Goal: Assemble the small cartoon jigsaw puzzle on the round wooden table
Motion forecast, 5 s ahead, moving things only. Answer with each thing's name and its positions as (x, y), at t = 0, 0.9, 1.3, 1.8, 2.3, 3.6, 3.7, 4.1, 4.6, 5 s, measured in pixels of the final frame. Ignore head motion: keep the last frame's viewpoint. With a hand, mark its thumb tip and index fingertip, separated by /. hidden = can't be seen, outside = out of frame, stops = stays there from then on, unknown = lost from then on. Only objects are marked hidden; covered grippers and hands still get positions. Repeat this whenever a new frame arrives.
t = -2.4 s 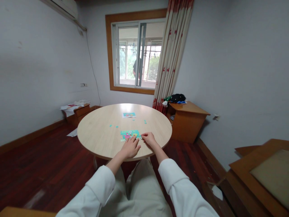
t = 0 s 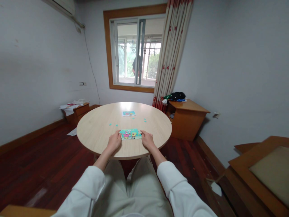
right hand: (143, 135)/(140, 131) (143, 134)/(140, 131) (143, 134)/(140, 132) (143, 134)/(140, 132) (143, 135)/(140, 132) (143, 135)/(139, 134) (143, 135)/(139, 134) (143, 135)/(139, 134) (145, 130)/(146, 123) (146, 128)/(148, 125)

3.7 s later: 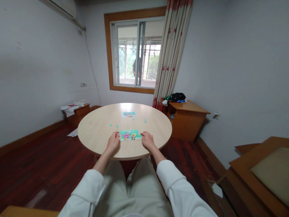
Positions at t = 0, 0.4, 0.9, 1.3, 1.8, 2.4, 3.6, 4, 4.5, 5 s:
right hand: (143, 136)/(139, 135) (143, 136)/(139, 135) (145, 131)/(147, 124) (147, 129)/(149, 126) (145, 124)/(147, 121) (145, 124)/(144, 125) (147, 129)/(146, 129) (147, 129)/(146, 128) (150, 131)/(149, 131) (153, 130)/(148, 130)

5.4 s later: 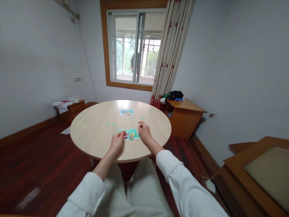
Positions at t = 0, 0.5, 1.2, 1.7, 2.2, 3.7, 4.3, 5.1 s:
small turquoise jigsaw piece: (139, 124) (126, 129) (124, 130) (123, 130) (120, 133) (119, 136) (119, 135) hidden
left hand: (124, 132)/(126, 132) (126, 131)/(126, 129) (125, 130)/(124, 129) (123, 129)/(123, 129) (122, 134)/(120, 133) (120, 138)/(119, 138) (118, 135)/(117, 136) (126, 143)/(122, 137)
right hand: (140, 127)/(137, 124) (127, 131)/(124, 128) (128, 134)/(123, 131) (129, 133)/(125, 130) (131, 134)/(128, 132) stops

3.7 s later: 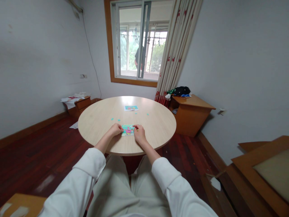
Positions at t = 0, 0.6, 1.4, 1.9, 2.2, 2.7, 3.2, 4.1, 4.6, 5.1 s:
left hand: (124, 132)/(122, 132) (122, 129)/(121, 130) (129, 137)/(126, 131) (126, 133)/(122, 128) (128, 132)/(124, 127) (134, 134)/(134, 129) (137, 130)/(136, 127) (139, 126)/(138, 123) (138, 122)/(137, 119) (138, 124)/(136, 118)
right hand: (135, 128)/(132, 127) (136, 128)/(132, 127) (135, 128)/(132, 127) (136, 127)/(133, 126) (148, 125)/(145, 123) (151, 126)/(148, 124) (145, 126)/(140, 125) (149, 116)/(149, 115) stops

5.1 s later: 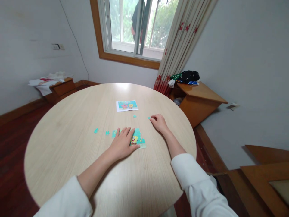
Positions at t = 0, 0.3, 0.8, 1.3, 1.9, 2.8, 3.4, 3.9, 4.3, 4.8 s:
small turquoise jigsaw piece: (149, 118) (148, 119) (148, 119) (144, 122) (142, 128) (140, 130) stops
right hand: (151, 118)/(150, 118) (150, 119)/(149, 119) (148, 120)/(147, 119) (143, 121)/(144, 120) (142, 129)/(140, 126) (140, 132)/(138, 132) (141, 131)/(139, 130) (141, 135)/(139, 131) (141, 135)/(140, 131) (140, 132)/(139, 131)

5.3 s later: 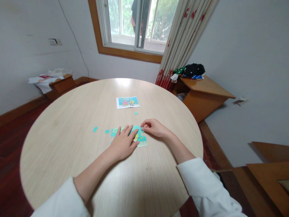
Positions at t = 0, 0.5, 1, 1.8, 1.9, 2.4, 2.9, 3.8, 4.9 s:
small light blue jigsaw piece: (136, 113) (136, 113) (136, 113) (136, 113) (136, 113) (136, 113) (139, 115) (140, 124) (141, 126)
right hand: (141, 130)/(140, 129) (141, 130)/(141, 128) (141, 130)/(141, 128) (141, 129)/(140, 129) (142, 127)/(141, 127) (138, 115)/(135, 112) (138, 117)/(139, 116) (140, 127)/(140, 125) (141, 128)/(142, 124)

